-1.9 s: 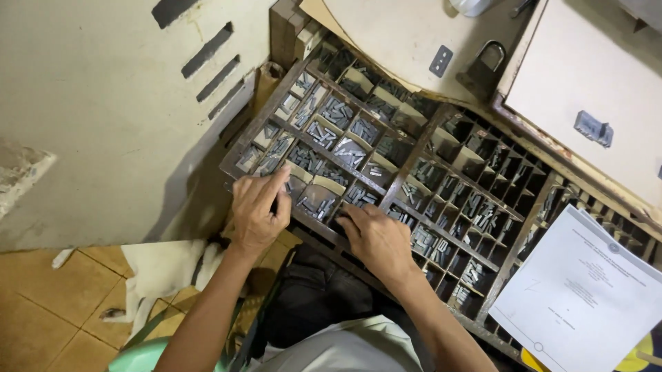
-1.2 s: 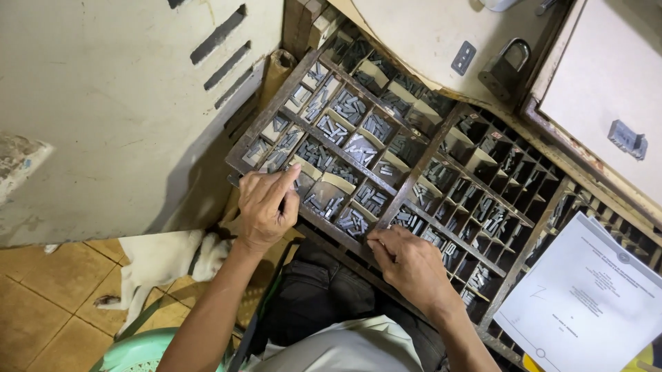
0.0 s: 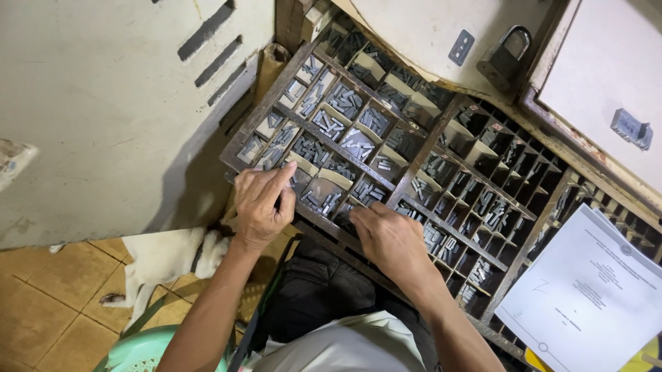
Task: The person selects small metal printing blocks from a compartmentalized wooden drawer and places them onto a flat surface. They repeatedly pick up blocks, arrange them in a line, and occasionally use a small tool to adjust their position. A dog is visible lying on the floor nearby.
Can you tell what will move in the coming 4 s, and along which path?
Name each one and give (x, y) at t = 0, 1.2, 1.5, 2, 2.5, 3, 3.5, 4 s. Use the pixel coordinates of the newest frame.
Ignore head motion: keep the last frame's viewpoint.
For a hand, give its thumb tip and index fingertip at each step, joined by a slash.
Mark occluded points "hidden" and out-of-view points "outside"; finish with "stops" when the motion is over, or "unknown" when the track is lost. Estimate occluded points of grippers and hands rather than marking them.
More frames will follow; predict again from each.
small metal type piece: hidden (442, 279) (447, 285) (445, 287) (394, 283) hidden hidden hidden
left hand: (282, 179)/(295, 165) (429, 282)/(439, 277) (433, 291)/(443, 279) (431, 291)/(442, 283) (388, 291)/(389, 290) (366, 295)/(366, 295) (364, 294)/(364, 294) (366, 300)/(366, 295)
right hand: (354, 223)/(352, 221) (443, 300)/(453, 281) (448, 304)/(457, 286) (445, 304)/(450, 288) (403, 288)/(399, 277) (365, 218)/(349, 204) (388, 241)/(385, 231) (368, 234)/(369, 229)

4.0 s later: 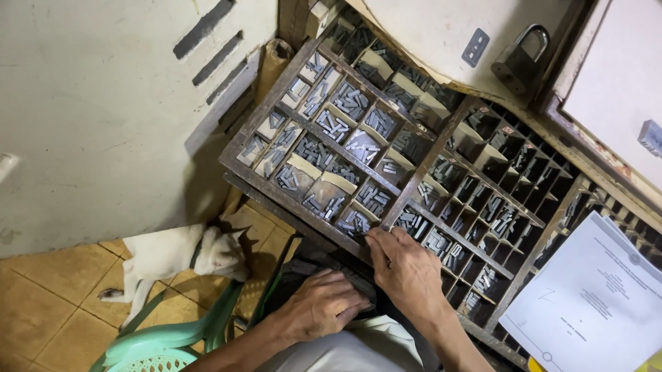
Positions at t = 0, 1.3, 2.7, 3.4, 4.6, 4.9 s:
small metal type piece: hidden hidden (409, 263) (426, 272) (445, 307) (457, 324)
left hand: (367, 306)/(366, 301) (369, 309)/(375, 303) (346, 218)/(344, 222) (415, 284)/(421, 269) (433, 304)/(436, 297) (450, 341)/(464, 322)
right hand: (370, 240)/(371, 235) (368, 223)/(367, 240) (411, 273)/(409, 265) (424, 289)/(437, 273) (456, 320)/(453, 315) (457, 325)/(450, 327)

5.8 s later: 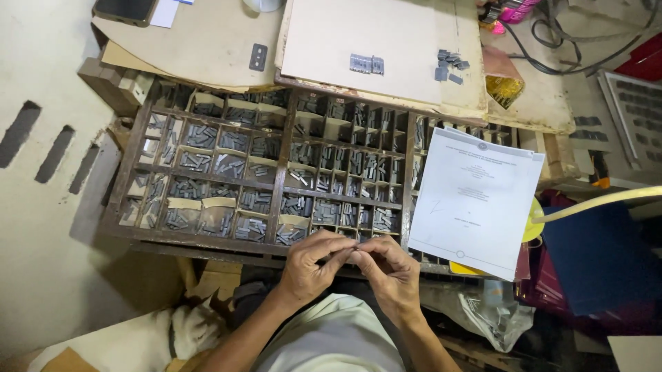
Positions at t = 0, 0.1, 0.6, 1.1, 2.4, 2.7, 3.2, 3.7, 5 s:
small metal type piece: (356, 246) (355, 245) (353, 237) (353, 238) (352, 237) (375, 223) (473, 197) (496, 194) (494, 195)
left hand: (354, 255)/(354, 242) (353, 254)/(353, 241) (352, 248)/(349, 238) (350, 247)/(350, 239) (351, 247)/(349, 236) (372, 230)/(372, 225) (467, 201)/(470, 196) (493, 199)/(496, 191) (490, 200)/(494, 197)
right hand: (356, 257)/(357, 249) (355, 257)/(356, 249) (357, 249)/(354, 237) (354, 250)/(353, 239) (356, 247)/(351, 237) (382, 232)/(375, 225) (477, 204)/(472, 196) (500, 201)/(496, 194) (495, 204)/(491, 194)

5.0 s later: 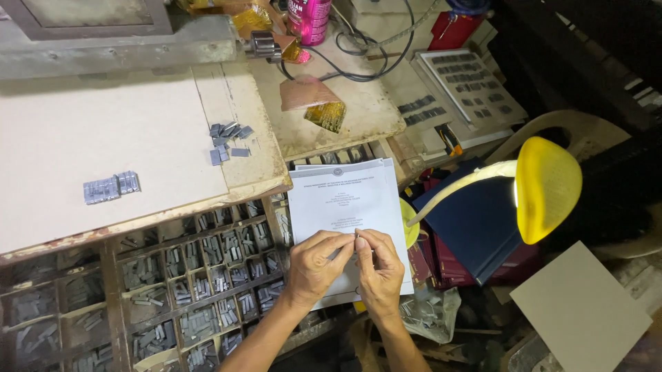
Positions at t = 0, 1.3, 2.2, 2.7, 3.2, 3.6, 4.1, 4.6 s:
orange-handled pliers: (448, 139) (448, 139) (448, 139) (452, 134) (455, 143) (468, 190) (362, 336) (320, 349)
small metal type piece: (356, 234) (357, 246) (317, 268) hidden hidden hidden (294, 308) (301, 312)
left hand: (354, 240)/(354, 237) (354, 255)/(352, 243) (313, 276)/(316, 271) unknown
right hand: (360, 241)/(355, 231) (366, 253)/(355, 243) (472, 227)/(457, 234) (450, 153)/(453, 136) (454, 165)/(469, 153) (485, 194)/(484, 186) (371, 334)/(363, 314) (340, 348)/(340, 310)

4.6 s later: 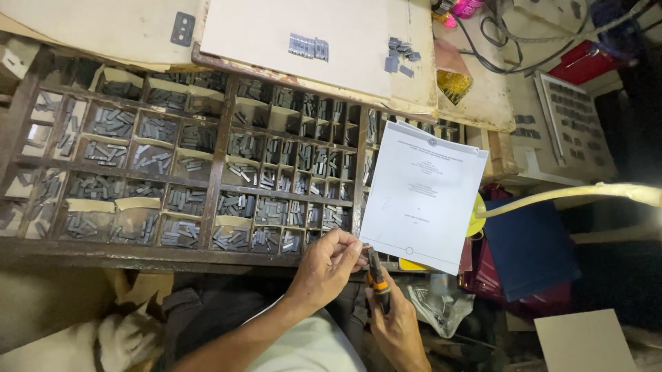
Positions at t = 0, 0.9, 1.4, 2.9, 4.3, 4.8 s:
orange-handled pliers: (378, 279) (376, 280) (375, 286) (387, 293) hidden hidden
small metal type piece: (364, 245) (367, 251) (368, 252) (386, 277) hidden hidden
left hand: (360, 247)/(361, 250) (364, 255)/(363, 259) (364, 258)/(364, 262) (376, 285)/(381, 277) (327, 222)/(329, 223) (325, 236)/(327, 229)
right hand: (369, 294)/(380, 265) (375, 304)/(379, 266) (363, 291)/(366, 278) (377, 296)/(383, 270) (339, 136)/(347, 122) unknown

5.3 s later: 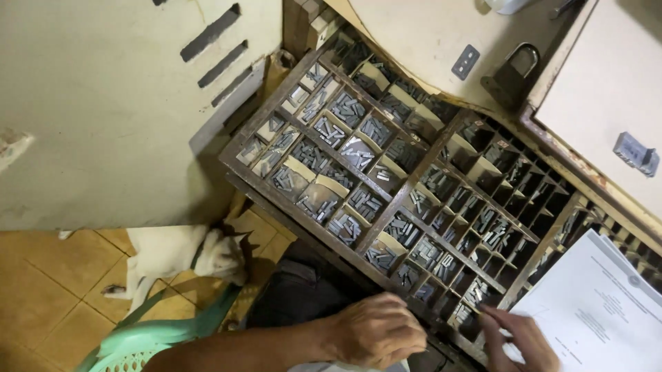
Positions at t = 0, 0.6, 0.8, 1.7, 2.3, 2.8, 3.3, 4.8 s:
small metal type piece: hidden hidden hidden hidden hidden hidden (432, 266) (496, 338)
left hand: (418, 347)/(419, 345) (361, 305)/(363, 306) (360, 301)/(360, 305) (362, 307)/(363, 307) (366, 310)/(367, 308) (356, 290)/(357, 281) (356, 223)/(353, 216) (507, 348)/(515, 338)
right hand: (481, 315)/(478, 307) (349, 227)/(334, 222) (362, 234)/(356, 228) (368, 225)/(342, 226) (361, 227)/(338, 232) (341, 232)/(346, 241) (434, 271)/(435, 265) (477, 331)/(476, 322)

